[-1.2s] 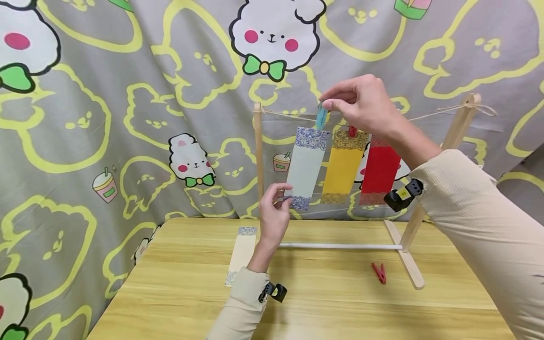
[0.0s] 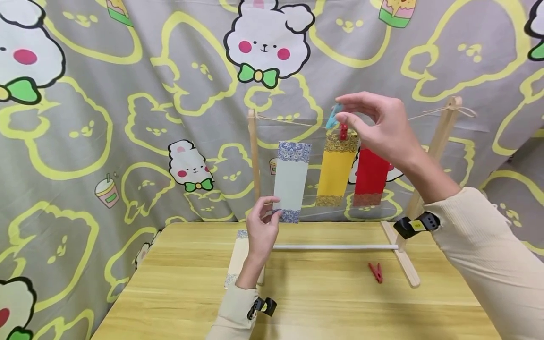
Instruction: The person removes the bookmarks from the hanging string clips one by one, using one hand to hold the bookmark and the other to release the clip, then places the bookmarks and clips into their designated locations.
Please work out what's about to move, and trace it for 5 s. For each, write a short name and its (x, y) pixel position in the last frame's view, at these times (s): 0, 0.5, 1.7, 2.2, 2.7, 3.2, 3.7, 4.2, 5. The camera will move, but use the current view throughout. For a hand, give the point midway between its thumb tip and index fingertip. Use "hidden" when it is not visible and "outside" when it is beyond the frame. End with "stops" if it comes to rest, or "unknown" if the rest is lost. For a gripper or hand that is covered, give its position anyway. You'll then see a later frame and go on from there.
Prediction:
light blue bookmark: (290, 182) (290, 186) (274, 188) (265, 192) (251, 197) (236, 198) (230, 203) (220, 204) (208, 204)
light blue clothespin: (333, 117) (347, 127) (370, 152) (382, 168) (391, 183) (402, 198) (411, 210) (412, 216) (417, 218)
left hand: (282, 207) (281, 211) (268, 216) (259, 221) (244, 225) (232, 227) (224, 230) (215, 231) (202, 230)
right hand: (339, 108) (354, 120) (385, 147) (401, 165) (410, 181) (423, 197) (432, 209) (433, 216) (439, 216)

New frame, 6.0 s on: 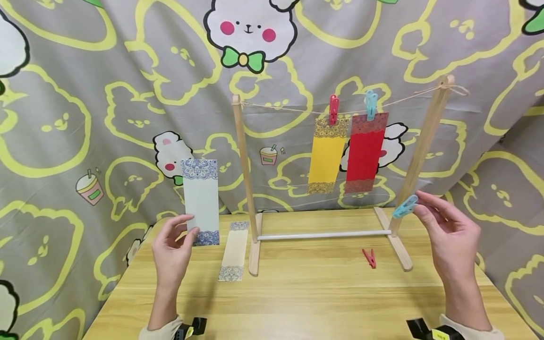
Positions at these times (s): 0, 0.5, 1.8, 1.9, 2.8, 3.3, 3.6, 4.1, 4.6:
light blue bookmark: (201, 202) (201, 204) (202, 206) (203, 207) (203, 210) (204, 212) (204, 213) stops
light blue clothespin: (405, 208) (399, 209) (391, 212) (392, 212) (386, 214) (383, 216) (382, 217) (379, 218) (376, 221)
right hand: (422, 203) (415, 205) (405, 208) (405, 208) (398, 210) (394, 211) (392, 211) (390, 213) (385, 216)

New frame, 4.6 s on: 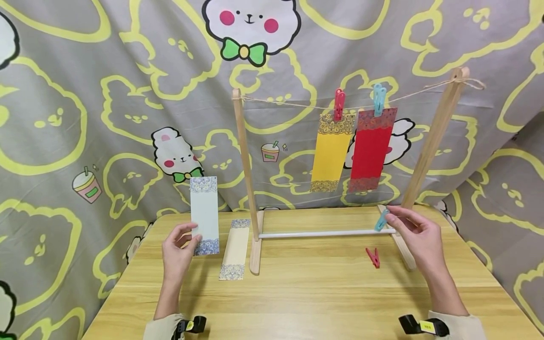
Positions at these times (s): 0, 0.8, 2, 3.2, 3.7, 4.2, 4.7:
light blue bookmark: (204, 215) (204, 218) (204, 222) (205, 226) (206, 229) stops
light blue clothespin: (382, 221) (376, 225) (371, 231) (367, 238) (367, 242) (366, 244) (365, 246)
left hand: (196, 232) (197, 234) (196, 238) (196, 241) (198, 242) stops
right hand: (391, 216) (384, 219) (377, 225) (372, 229) (370, 231) stops

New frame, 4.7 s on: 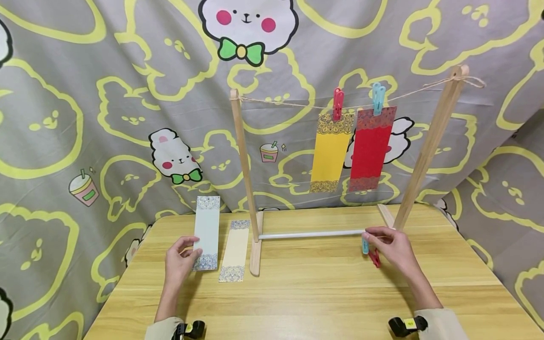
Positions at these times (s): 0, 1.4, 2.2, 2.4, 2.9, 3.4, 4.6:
light blue bookmark: (207, 233) (208, 238) (209, 243) (210, 245) (210, 246) stops
light blue clothespin: (366, 246) (365, 250) (363, 251) (363, 252) (363, 254) (362, 253) (359, 257)
left hand: (198, 247) (200, 251) (200, 255) (201, 256) (201, 257) stops
right hand: (368, 234) (365, 238) (363, 241) (363, 241) (362, 242) (360, 243) (354, 249)

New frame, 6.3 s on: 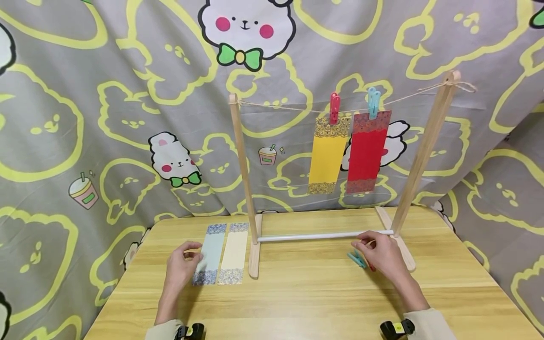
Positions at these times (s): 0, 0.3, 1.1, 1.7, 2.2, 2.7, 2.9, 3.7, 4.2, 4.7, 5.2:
left hand: (199, 253) (200, 249) (207, 246) (212, 244) (216, 241) (218, 240) (220, 239) (236, 237) (248, 231) (266, 222) (277, 214)
right hand: (357, 243) (358, 241) (360, 236) (362, 233) (363, 230) (365, 227) (367, 225) (364, 221) (363, 216) (359, 212) (358, 210)

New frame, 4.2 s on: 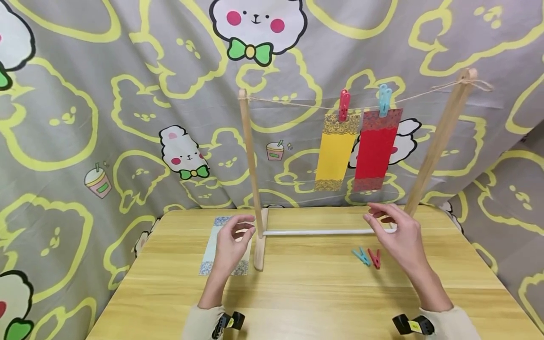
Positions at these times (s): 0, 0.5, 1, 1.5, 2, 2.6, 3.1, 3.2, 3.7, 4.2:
left hand: (254, 225) (272, 218) (283, 210) (288, 204) (296, 199) (309, 194) (315, 191) (316, 191) (323, 189) (323, 189)
right hand: (370, 214) (365, 210) (364, 208) (363, 204) (363, 201) (363, 195) (361, 192) (360, 192) (361, 184) (355, 177)

